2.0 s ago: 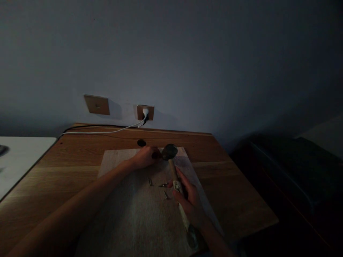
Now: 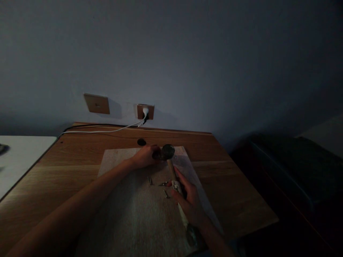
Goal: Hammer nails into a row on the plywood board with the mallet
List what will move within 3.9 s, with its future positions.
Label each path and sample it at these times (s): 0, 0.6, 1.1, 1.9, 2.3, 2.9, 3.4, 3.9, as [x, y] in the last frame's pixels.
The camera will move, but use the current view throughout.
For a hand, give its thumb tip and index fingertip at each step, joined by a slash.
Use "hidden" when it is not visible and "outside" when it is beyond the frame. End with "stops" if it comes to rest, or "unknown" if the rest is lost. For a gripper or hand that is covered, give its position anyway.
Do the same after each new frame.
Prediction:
small metal nail: [151, 181] [151, 181] [151, 180] [151, 177] [151, 159] [153, 159] [153, 156] [152, 156]
left hand: [159, 161]/[160, 155] [160, 162]/[160, 155] [152, 171]/[152, 167] [150, 182]/[148, 177] [147, 164]/[148, 165] [149, 154]/[151, 156] [149, 159]/[153, 159] [152, 159]/[153, 157]
right hand: [172, 189]/[173, 167] [173, 189]/[173, 167] [178, 185]/[182, 164] [176, 185]/[179, 165] [175, 186]/[178, 165] [176, 185]/[177, 165] [174, 185]/[175, 164] [167, 188]/[168, 166]

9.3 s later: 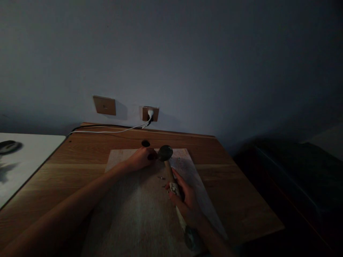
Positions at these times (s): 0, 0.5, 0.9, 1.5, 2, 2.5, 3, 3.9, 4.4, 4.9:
rubber mallet with wooden handle: [173, 184] [173, 184] [179, 181] [178, 181] [175, 181] [167, 178] [165, 182] stops
small metal nail: [161, 178] [161, 178] [155, 168] [146, 154] [149, 157] stops
left hand: [153, 160]/[156, 160] [153, 160]/[156, 161] [157, 169]/[158, 164] [146, 160]/[150, 160] [145, 160]/[151, 158] [145, 161]/[151, 159] [145, 161]/[150, 150] stops
right hand: [170, 192]/[170, 170] [170, 192]/[170, 170] [175, 185]/[177, 166] [174, 186]/[175, 167] [173, 187]/[174, 168] [163, 182]/[165, 162] [163, 190]/[162, 167] stops

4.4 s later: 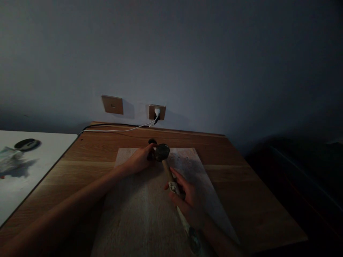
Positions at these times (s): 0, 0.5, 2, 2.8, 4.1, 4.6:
rubber mallet with wooden handle: [171, 183] [172, 184] [181, 179] [166, 186] stops
left hand: [153, 160]/[158, 148] [151, 160]/[157, 150] [147, 159]/[151, 159] [145, 161]/[153, 150] stops
right hand: [170, 193]/[169, 168] [169, 192]/[168, 168] [178, 182]/[180, 162] [164, 194]/[164, 169] stops

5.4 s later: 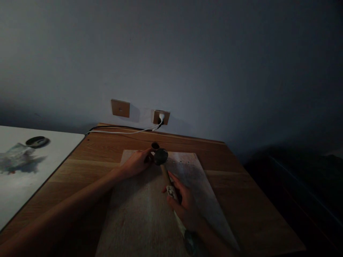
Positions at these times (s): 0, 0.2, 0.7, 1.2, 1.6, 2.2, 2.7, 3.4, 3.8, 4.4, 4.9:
rubber mallet with wooden handle: [170, 188] [174, 186] [195, 178] [189, 180] [172, 184] [166, 183] [163, 185] [164, 185] [162, 186] [164, 184] [195, 174]
small metal nail: hidden hidden hidden [153, 159] [148, 159] [147, 158] [146, 157] [147, 158] [146, 158] [146, 158] [148, 161]
left hand: [147, 162]/[156, 152] [148, 163]/[156, 153] [171, 183]/[173, 176] [152, 162]/[156, 162] [144, 161]/[149, 160] [145, 163]/[150, 154] [144, 163]/[150, 152] [143, 162]/[149, 152] [143, 163]/[149, 153] [144, 163]/[149, 154] [175, 200]/[180, 197]
right hand: [168, 197]/[167, 172] [171, 192]/[174, 169] [192, 176]/[198, 161] [186, 180]/[191, 162] [169, 190]/[169, 167] [163, 191]/[163, 167] [160, 195]/[160, 168] [160, 194]/[160, 167] [159, 195]/[158, 169] [162, 193]/[162, 167] [190, 169]/[193, 170]

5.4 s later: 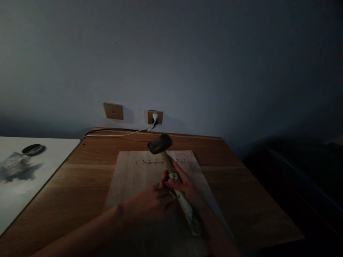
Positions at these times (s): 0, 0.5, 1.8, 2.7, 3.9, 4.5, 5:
rubber mallet with wooden handle: [173, 175] [163, 188] [156, 194] [158, 174] [160, 186] stops
plywood board: [158, 204] [158, 204] [158, 204] [158, 204] [158, 204] [158, 200] [216, 190]
small metal nail: [167, 188] [131, 162] [138, 161] [136, 161] [137, 161] [137, 161] hidden
left hand: [170, 204]/[170, 204] [130, 163]/[132, 162] [133, 164]/[138, 162] [133, 165]/[138, 153] [132, 164]/[137, 157] [109, 209]/[121, 192] [183, 203]/[195, 189]
right hand: [168, 180]/[166, 158] [157, 199]/[150, 174] [147, 206]/[145, 205] [141, 170]/[143, 172] [173, 201]/[171, 191] [201, 214]/[194, 205] [252, 203]/[245, 195]

